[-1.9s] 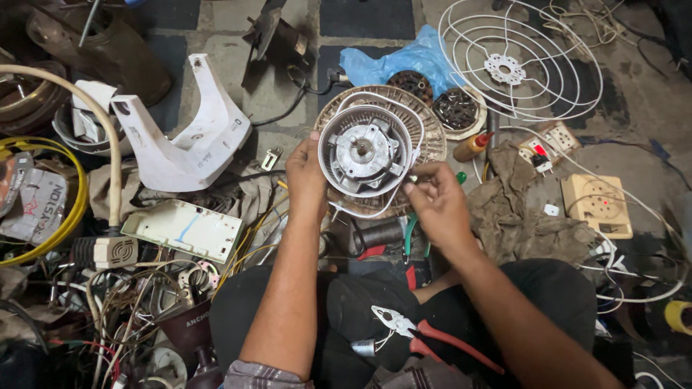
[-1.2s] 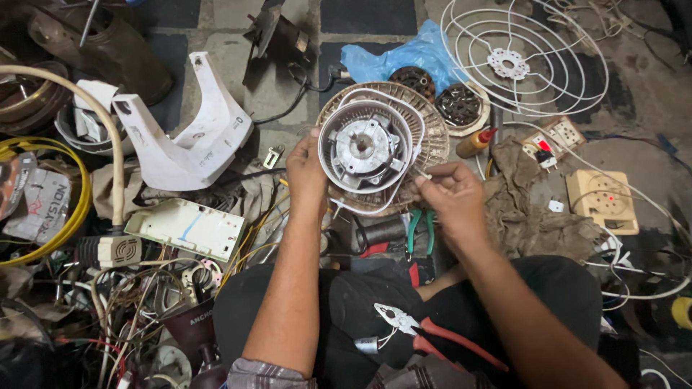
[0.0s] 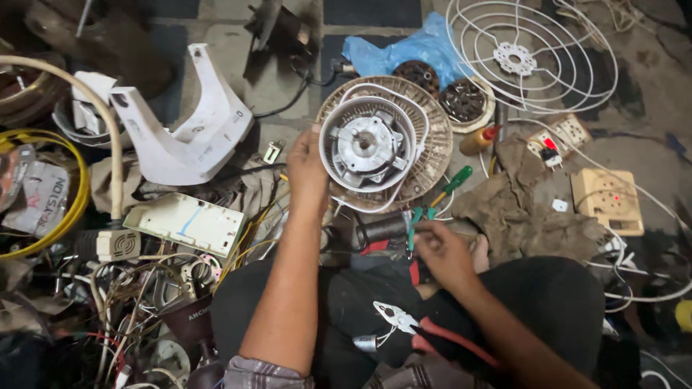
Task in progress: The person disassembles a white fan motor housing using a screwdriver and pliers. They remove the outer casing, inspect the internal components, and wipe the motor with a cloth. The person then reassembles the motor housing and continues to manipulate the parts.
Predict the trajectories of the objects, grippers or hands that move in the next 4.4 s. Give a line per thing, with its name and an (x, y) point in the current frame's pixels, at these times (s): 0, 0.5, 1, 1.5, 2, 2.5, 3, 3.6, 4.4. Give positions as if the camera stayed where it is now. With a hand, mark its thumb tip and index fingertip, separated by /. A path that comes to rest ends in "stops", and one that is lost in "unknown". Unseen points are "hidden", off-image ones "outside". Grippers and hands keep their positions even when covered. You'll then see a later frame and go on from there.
white vented motor housing: (368, 145) (368, 131) (383, 127) (363, 110) (374, 114) (370, 115) (375, 113) stops
grey metal fan motor: (365, 145) (367, 131) (382, 126) (362, 93) (374, 101) (369, 101) (375, 101) stops
white plastic ring bracket: (373, 148) (366, 135) (369, 136) (364, 117) (372, 122) stops
red-handled pliers: (426, 332) (426, 332) (426, 332) (411, 328) (446, 286) (414, 248) (419, 243) (415, 243) (430, 209)
left hand: (315, 128)/(331, 130) (314, 134)/(319, 136) (329, 132)/(339, 140) (336, 139)/(351, 136) (345, 143)/(353, 141) (341, 144)/(349, 144) (345, 142)/(347, 150) (351, 143)/(357, 144) (350, 145)/(353, 141)
right hand: (413, 239)/(412, 225) (407, 161)/(412, 135) (423, 97)/(426, 82) (448, 346)/(431, 328) (436, 310)/(425, 287) (427, 280)/(400, 226) (438, 275)/(407, 227) (431, 281)/(402, 230) (433, 262)/(425, 223)

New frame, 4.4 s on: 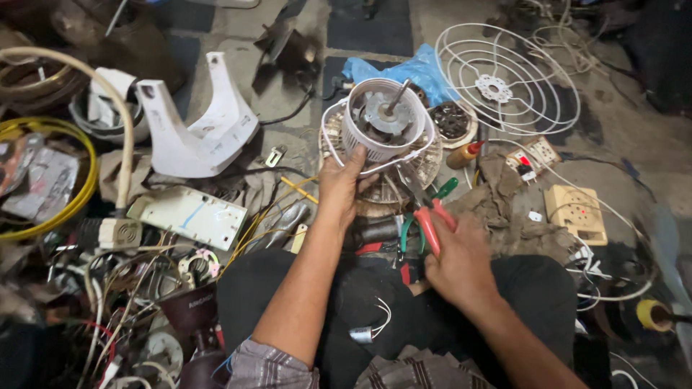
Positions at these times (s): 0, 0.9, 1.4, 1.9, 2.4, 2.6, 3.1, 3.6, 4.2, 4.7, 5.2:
red-handled pliers: (426, 211) (401, 285) stops
left hand: (359, 149)/(360, 148) (357, 152)/(361, 157) (355, 149)/(364, 156) (352, 148)/(364, 155) (354, 147)/(365, 154) (354, 147)/(365, 153) (352, 147)/(363, 148) (351, 146)/(362, 151) (352, 146)/(360, 153) (348, 146)/(355, 146) (336, 130)/(357, 129)
right hand: (424, 264)/(417, 229) (403, 171)/(383, 184) (405, 172)/(392, 182) (402, 173)/(390, 182) (399, 174)/(395, 177) (400, 171)/(395, 175) (399, 171)/(395, 175) (401, 167)/(387, 178) (397, 176)/(400, 175) (440, 187)/(438, 184) (432, 127)/(427, 142)

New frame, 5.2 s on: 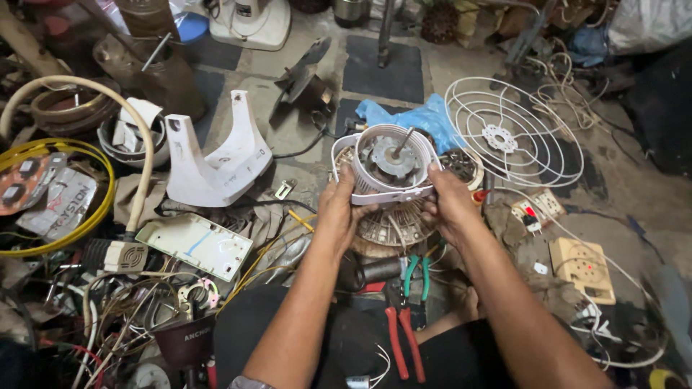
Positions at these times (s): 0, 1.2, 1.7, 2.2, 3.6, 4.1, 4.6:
white vented motor housing: (391, 164) (395, 166) (419, 178) (391, 161) (355, 193) (410, 210) (407, 223)
grey metal fan motor: (394, 157) (402, 160) (436, 165) (390, 151) (342, 178) (409, 208) (376, 232)
white plastic ring bracket: (386, 166) (385, 157) (442, 120) (551, 202) (474, 270) stops
left hand: (343, 167)/(363, 166) (351, 168)/(358, 141) (424, 210)/(393, 146) (403, 199)/(354, 144) (370, 221)/(321, 179) (418, 258)/(371, 184) (362, 215)/(367, 209)
right hand: (435, 168)/(429, 182) (445, 175)/(435, 185) (479, 137)/(453, 139) (550, 199)/(532, 202) (456, 235)/(455, 225) (466, 212)/(415, 197) (403, 254)/(447, 200)

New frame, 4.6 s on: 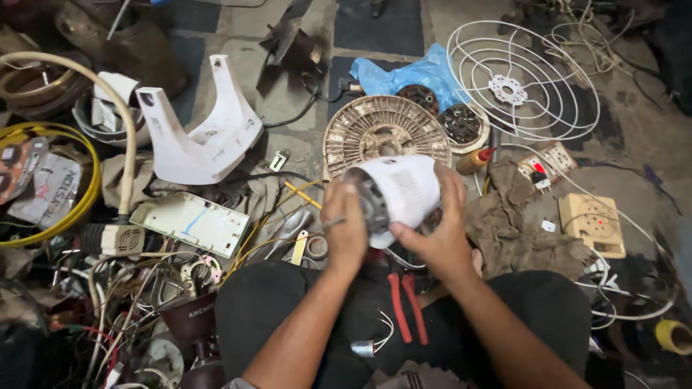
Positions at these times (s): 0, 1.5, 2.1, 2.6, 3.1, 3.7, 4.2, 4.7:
white vented motor housing: (398, 194) (456, 146) (437, 128) (462, 184) (450, 226) (397, 271) stops
grey metal fan motor: (368, 205) (337, 243) (340, 173) (359, 166) (365, 163) (375, 185) (377, 199) (367, 188)
left hand: (352, 188)/(358, 181) (308, 178)/(339, 162) (300, 179)/(318, 158) (320, 178)/(334, 171) (317, 177)/(331, 172) (322, 172)/(343, 164) (328, 175)/(356, 168) (320, 173)/(344, 163)
right hand: (396, 227)/(441, 167) (561, 113)/(528, 78) (498, 112)/(470, 110) (514, 188)/(483, 177) (471, 253)/(450, 246) (412, 215)/(435, 172) (397, 211)/(408, 168) (374, 219)/(384, 176)

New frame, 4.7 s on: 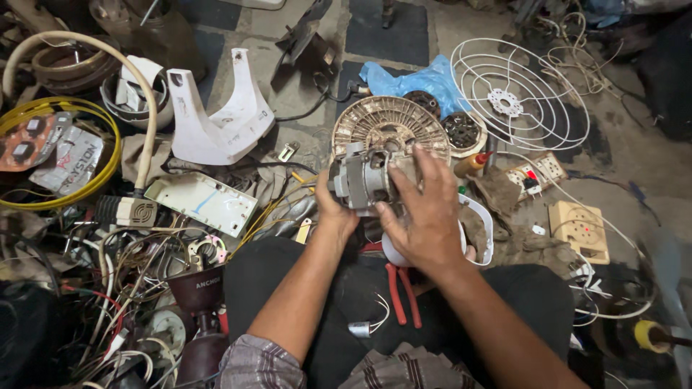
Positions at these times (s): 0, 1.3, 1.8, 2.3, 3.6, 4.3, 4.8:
grey metal fan motor: (373, 180) hidden hidden hidden (353, 187) (353, 179) (366, 209)
brown cloth rag: (514, 232) (514, 232) (514, 232) (514, 232) (514, 232) (534, 246) (506, 230)
right hand: (379, 207)/(393, 166) (444, 178)/(449, 175) (511, 191)/(517, 187) (526, 192)/(526, 178) (369, 239)/(399, 194) (503, 218)/(522, 211) (557, 210)/(559, 221)

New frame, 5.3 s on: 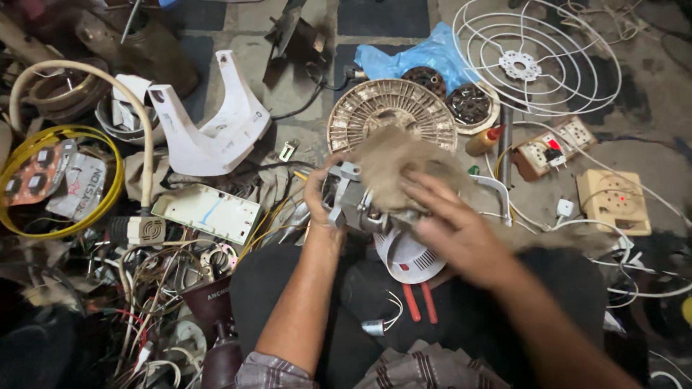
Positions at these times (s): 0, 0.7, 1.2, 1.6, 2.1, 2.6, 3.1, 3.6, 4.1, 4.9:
grey metal fan motor: (357, 198) (366, 181) (341, 176) (339, 166) (334, 180) (322, 185) (329, 165) (351, 176) (354, 170) (375, 177)
brown cloth rag: (409, 173) (441, 186) (395, 160) (415, 202) (436, 204) (361, 225) (390, 230) (411, 218) (382, 219) (399, 243)
left hand: (321, 164)/(345, 150) (316, 171)/(342, 154) (309, 174)/(333, 155) (297, 170)/(318, 145) (315, 158)/(345, 138) (308, 158)/(342, 136) (280, 175)/(302, 143) (301, 168)/(320, 145) (310, 162)/(328, 148) (319, 163)/(338, 147)
right hand: (430, 233)/(417, 200) (460, 155)/(433, 161) (372, 198)/(368, 165) (403, 227)/(403, 206) (445, 157)/(444, 127) (346, 218)/(343, 200) (364, 200)/(366, 182) (390, 171)/(397, 143) (392, 213)/(384, 185) (425, 175)/(407, 159)

